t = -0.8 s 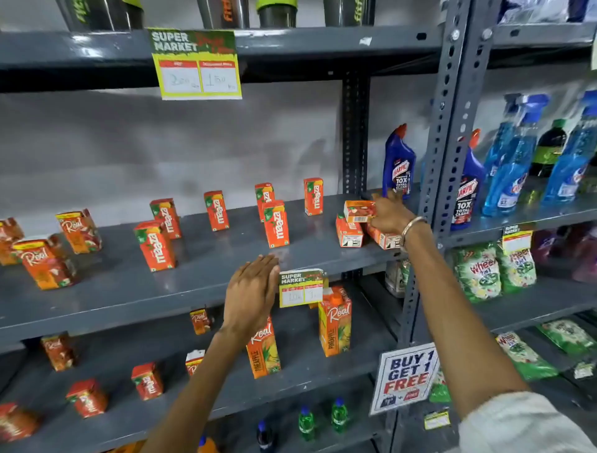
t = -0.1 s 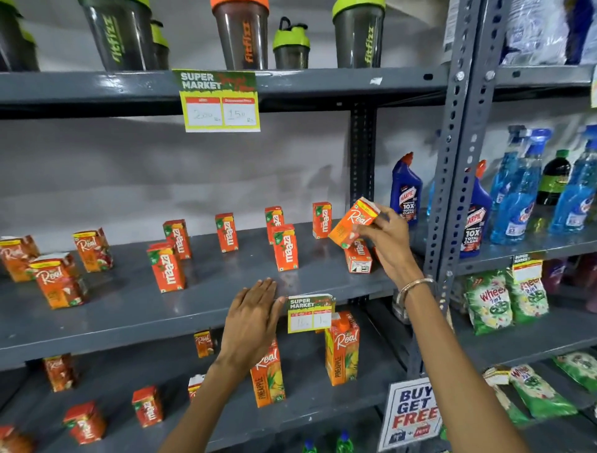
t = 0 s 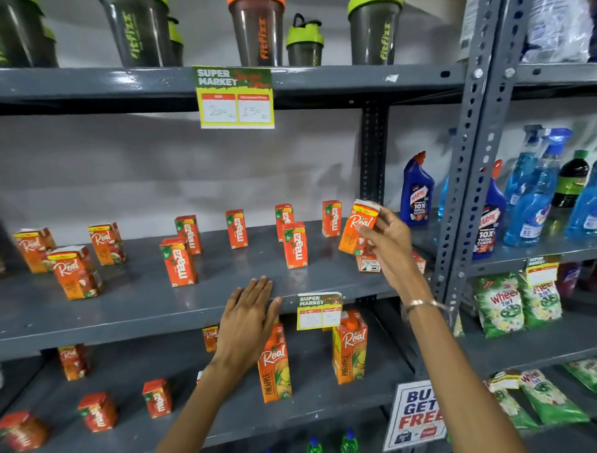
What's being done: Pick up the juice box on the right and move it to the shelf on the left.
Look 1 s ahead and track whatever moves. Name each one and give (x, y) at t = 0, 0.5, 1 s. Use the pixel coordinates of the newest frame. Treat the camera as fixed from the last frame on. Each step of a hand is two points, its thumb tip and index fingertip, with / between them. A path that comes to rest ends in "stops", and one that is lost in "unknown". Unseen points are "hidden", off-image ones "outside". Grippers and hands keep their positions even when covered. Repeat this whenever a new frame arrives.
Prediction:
small orange Real juice box: (359, 227) (152, 277) outside
left hand: (276, 300)/(270, 282) (107, 336)/(113, 313) outside
right hand: (354, 229)/(365, 208) (148, 277)/(163, 249) outside

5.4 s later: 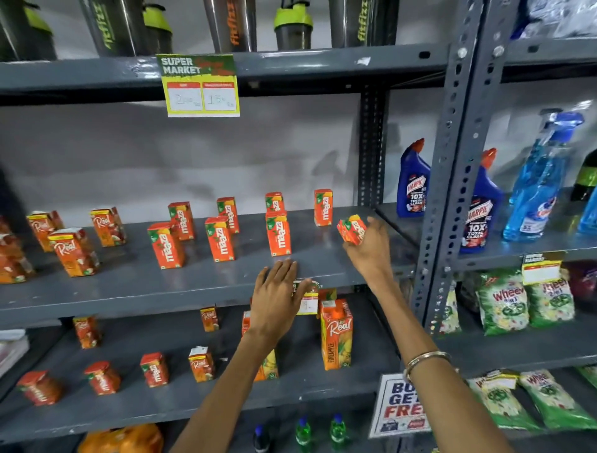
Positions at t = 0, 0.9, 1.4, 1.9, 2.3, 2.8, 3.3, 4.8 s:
red-orange Maaza juice box: (219, 239) (219, 239) (219, 239) (219, 239) (219, 239) (222, 237) (220, 238) (96, 251)
red-orange Maaza juice box: (353, 230) (331, 226) (327, 228) (327, 228) (346, 228) stops
left hand: (307, 279)/(294, 263) (324, 220)/(338, 229) (314, 218)/(335, 223) (315, 221)/(329, 234) (209, 245)/(210, 231) (192, 227)/(223, 242) (196, 232)/(223, 239) outside
right hand: (348, 244)/(365, 226) (330, 236)/(332, 229) (330, 235)/(328, 228) (333, 239)/(341, 223) (270, 253)/(266, 232) (209, 250)/(210, 245) (213, 250)/(228, 230) outside

